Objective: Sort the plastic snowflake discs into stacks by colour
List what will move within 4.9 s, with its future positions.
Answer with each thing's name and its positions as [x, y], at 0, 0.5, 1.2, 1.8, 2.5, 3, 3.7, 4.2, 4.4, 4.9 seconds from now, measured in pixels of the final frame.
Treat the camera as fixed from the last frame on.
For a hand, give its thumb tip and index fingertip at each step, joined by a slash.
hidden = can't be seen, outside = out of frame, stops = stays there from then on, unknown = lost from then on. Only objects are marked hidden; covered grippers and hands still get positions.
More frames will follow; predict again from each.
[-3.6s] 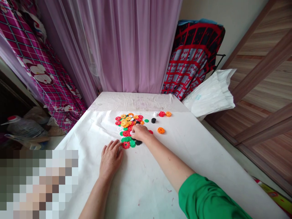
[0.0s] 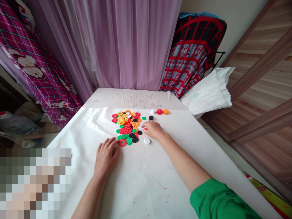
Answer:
red snowflake disc: [147, 130] [147, 130] [147, 130] [147, 130] [147, 130] [147, 130] [147, 129] [151, 121] [147, 127] hidden
white snowflake disc: [140, 128] [140, 128] [141, 129] [147, 139] stops
right hand: [145, 130]/[142, 128] [141, 128]/[140, 127] [143, 132]/[140, 130] [148, 137]/[149, 136] [147, 145]/[143, 136] [146, 143]/[143, 139] [147, 132]/[145, 129] [150, 125]/[149, 120] [147, 129]/[146, 126] [141, 135]/[140, 133]

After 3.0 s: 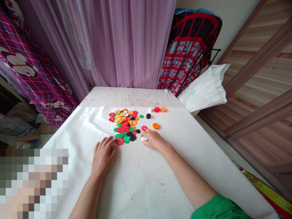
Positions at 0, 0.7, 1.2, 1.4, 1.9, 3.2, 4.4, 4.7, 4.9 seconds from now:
red snowflake disc: [144, 128] [144, 128] [149, 119] [145, 125] hidden [145, 128] [145, 128] hidden hidden
red snowflake disc: hidden hidden hidden hidden hidden hidden [140, 121] [145, 125] [145, 126]
small black snowflake disc: [138, 131] [138, 131] [138, 131] [138, 131] [138, 131] [148, 115] stops
right hand: [144, 141]/[140, 137] [145, 130]/[143, 127] [148, 123]/[147, 118] [145, 127]/[144, 125] [139, 134]/[137, 131] [152, 113]/[151, 115] [140, 126]/[139, 119] [146, 128]/[144, 122] [146, 128]/[144, 122]

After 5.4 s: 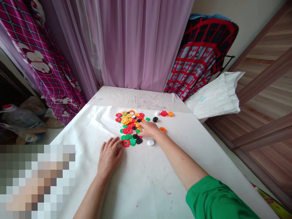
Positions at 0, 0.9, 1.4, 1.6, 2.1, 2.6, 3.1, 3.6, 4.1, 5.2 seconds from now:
orange snowflake disc: hidden [145, 124] [140, 127] [156, 121] [163, 129] [163, 128] [163, 128] [163, 128] [163, 128] hidden
orange snowflake disc: hidden hidden hidden hidden hidden hidden hidden [137, 125] [142, 132] [161, 129]
right hand: [139, 135]/[139, 128] [148, 124]/[147, 127] [144, 127]/[143, 129] [159, 122]/[158, 124] [165, 130]/[166, 132] [161, 132]/[161, 124] [141, 127]/[139, 124] [140, 126]/[139, 120] [145, 135]/[142, 131] [162, 130]/[161, 124]

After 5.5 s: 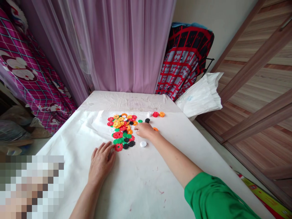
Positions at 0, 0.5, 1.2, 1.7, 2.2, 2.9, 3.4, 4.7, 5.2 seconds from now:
orange snowflake disc: hidden [127, 128] [155, 129] [154, 130] [154, 130] [154, 130] hidden hidden hidden
orange snowflake disc: hidden hidden hidden hidden [115, 125] [126, 127] [157, 127] [154, 130] [154, 130]
right hand: [138, 132]/[135, 132] [127, 137]/[128, 131] [156, 127]/[156, 127] [146, 125]/[145, 125] [114, 129]/[113, 123] [130, 127]/[128, 123] [159, 130]/[158, 125] [120, 139]/[117, 135] [129, 127]/[126, 127]

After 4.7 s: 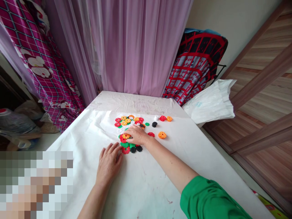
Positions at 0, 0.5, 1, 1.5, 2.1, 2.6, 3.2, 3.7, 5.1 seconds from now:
stack of orange snowflake discs: [162, 135] [162, 135] [162, 135] [163, 135] [172, 125] [172, 122] stops
orange snowflake disc: hidden [133, 129] [162, 132] [161, 133] hidden hidden hidden hidden hidden
right hand: [127, 140]/[124, 136] [136, 129]/[133, 129] [162, 131]/[161, 130] [162, 139]/[156, 131] [170, 128]/[170, 123] [169, 125]/[172, 120] [170, 122]/[172, 122] [170, 125]/[174, 125] [170, 121]/[173, 120]

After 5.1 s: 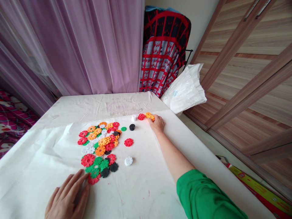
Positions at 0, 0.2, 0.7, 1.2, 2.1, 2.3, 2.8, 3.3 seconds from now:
right hand: [150, 119]/[152, 116] [150, 119]/[153, 117] [152, 125]/[154, 122] [147, 128]/[146, 124] [150, 124]/[157, 118] [150, 124]/[155, 120] [152, 125]/[155, 121] [155, 138]/[153, 134]

